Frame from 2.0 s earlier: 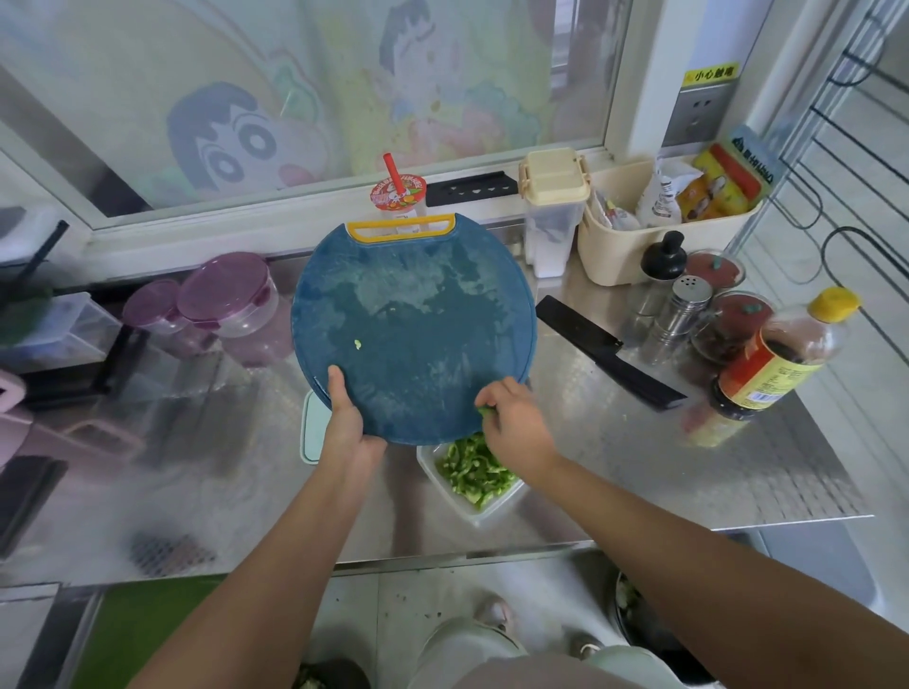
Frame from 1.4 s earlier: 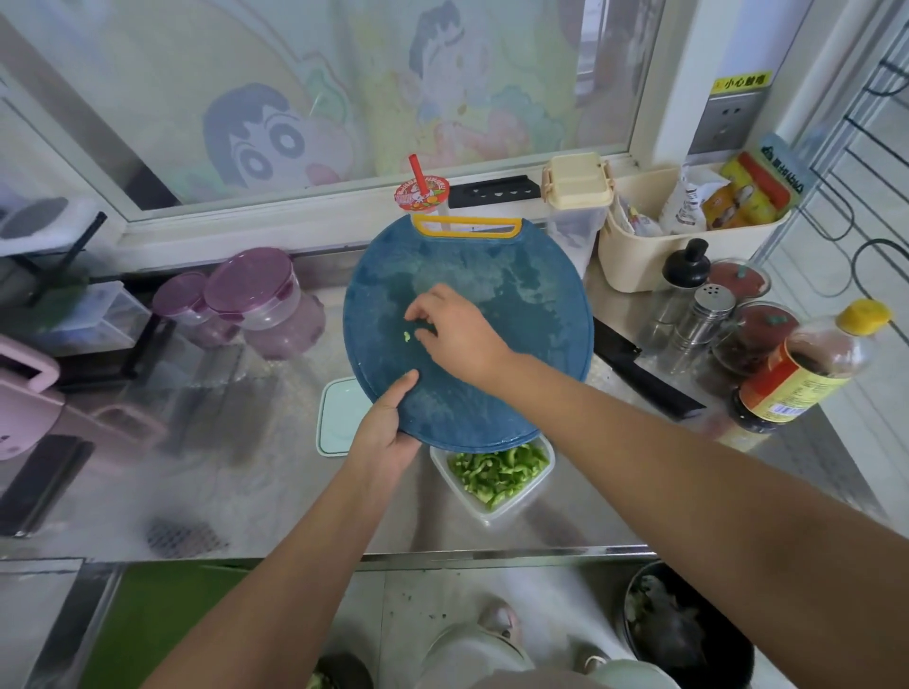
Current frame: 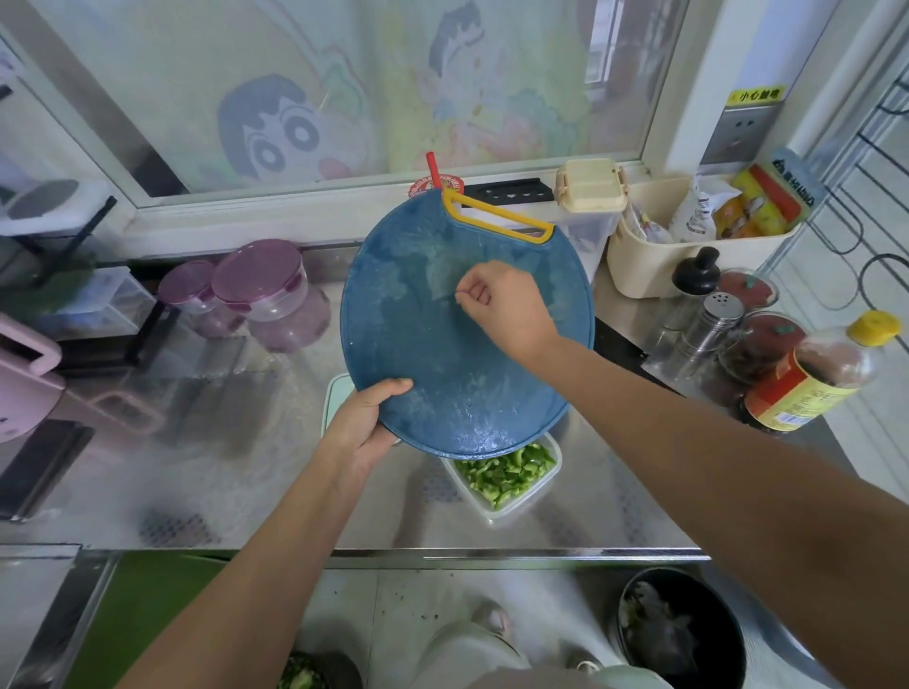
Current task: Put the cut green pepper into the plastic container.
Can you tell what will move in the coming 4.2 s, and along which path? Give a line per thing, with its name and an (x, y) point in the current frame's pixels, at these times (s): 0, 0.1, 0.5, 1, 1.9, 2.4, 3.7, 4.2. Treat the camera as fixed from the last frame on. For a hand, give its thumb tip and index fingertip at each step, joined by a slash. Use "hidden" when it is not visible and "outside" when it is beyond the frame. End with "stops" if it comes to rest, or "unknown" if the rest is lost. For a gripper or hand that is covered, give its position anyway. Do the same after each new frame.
round blue cutting board: (466, 324) (465, 329) (407, 333) (394, 355) (534, 422) (542, 453) (538, 466) (538, 466)
clear square plastic container: (503, 473) (503, 473) (503, 473) (527, 463) (618, 418) (583, 399) (551, 419) (581, 406)
mint green square lid: (337, 402) (337, 402) (337, 402) (337, 402) (337, 402) (337, 402) (469, 361) (570, 427)
chopped green pepper: (503, 475) (503, 475) (503, 475) (529, 468) (617, 422) (578, 405) (548, 424) (583, 442)
left hand: (416, 384)/(416, 362) (412, 385)/(415, 366) (371, 382)/(369, 363) (358, 392)/(355, 377) (487, 447)/(478, 439) (485, 484)/(461, 508) (375, 335)/(384, 329) (493, 410)/(492, 396)
right hand: (465, 295)/(464, 296) (470, 324)/(466, 328) (505, 438)/(518, 449) (569, 432)/(573, 428) (654, 396)/(674, 414) (628, 400)/(634, 405) (597, 438)/(609, 443) (587, 419)/(604, 418)

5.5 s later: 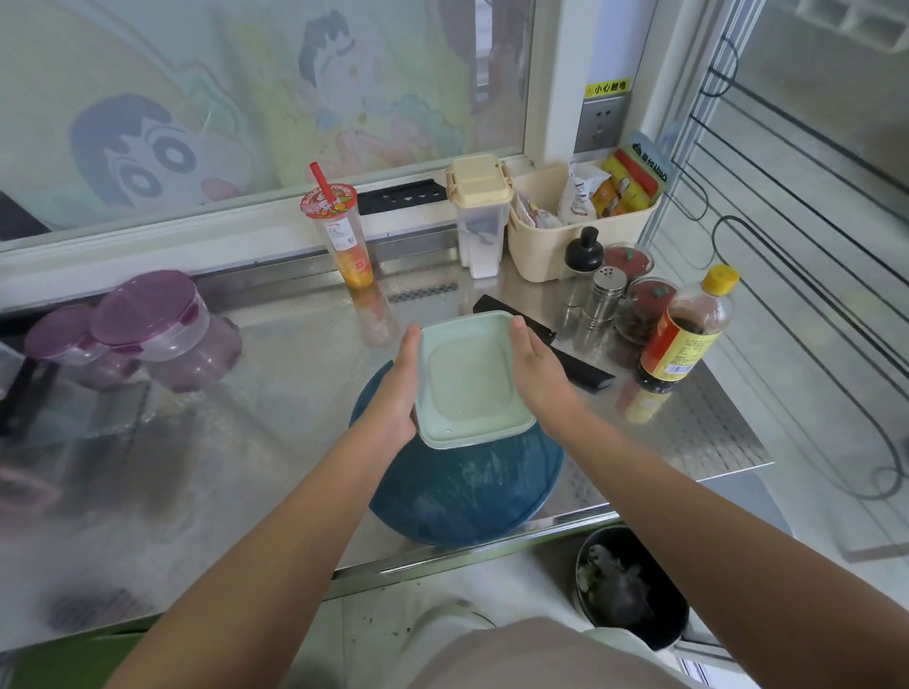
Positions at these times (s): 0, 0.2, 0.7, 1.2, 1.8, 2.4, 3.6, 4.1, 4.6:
clear square plastic container: (473, 388) (479, 389) (485, 401) (485, 370) (474, 368) (481, 391) (459, 346) (416, 308) (412, 293)
mint green square lid: (472, 379) (477, 382) (483, 395) (484, 362) (473, 360) (478, 384) (456, 334) (415, 295) (410, 280)
left hand: (414, 320)/(452, 351) (418, 322)/(451, 353) (428, 329)/(457, 368) (425, 337)/(455, 361) (412, 343)/(443, 384) (414, 360)/(450, 398) (428, 314)/(443, 340) (401, 316)/(400, 326) (400, 304)/(396, 308)
right hand: (519, 313)/(497, 320) (520, 313)/(503, 325) (509, 308)/(508, 338) (512, 273)/(514, 298) (529, 314)/(538, 373) (516, 294)/(512, 334) (469, 279)/(493, 318) (503, 362)/(512, 344) (505, 392)/(514, 365)

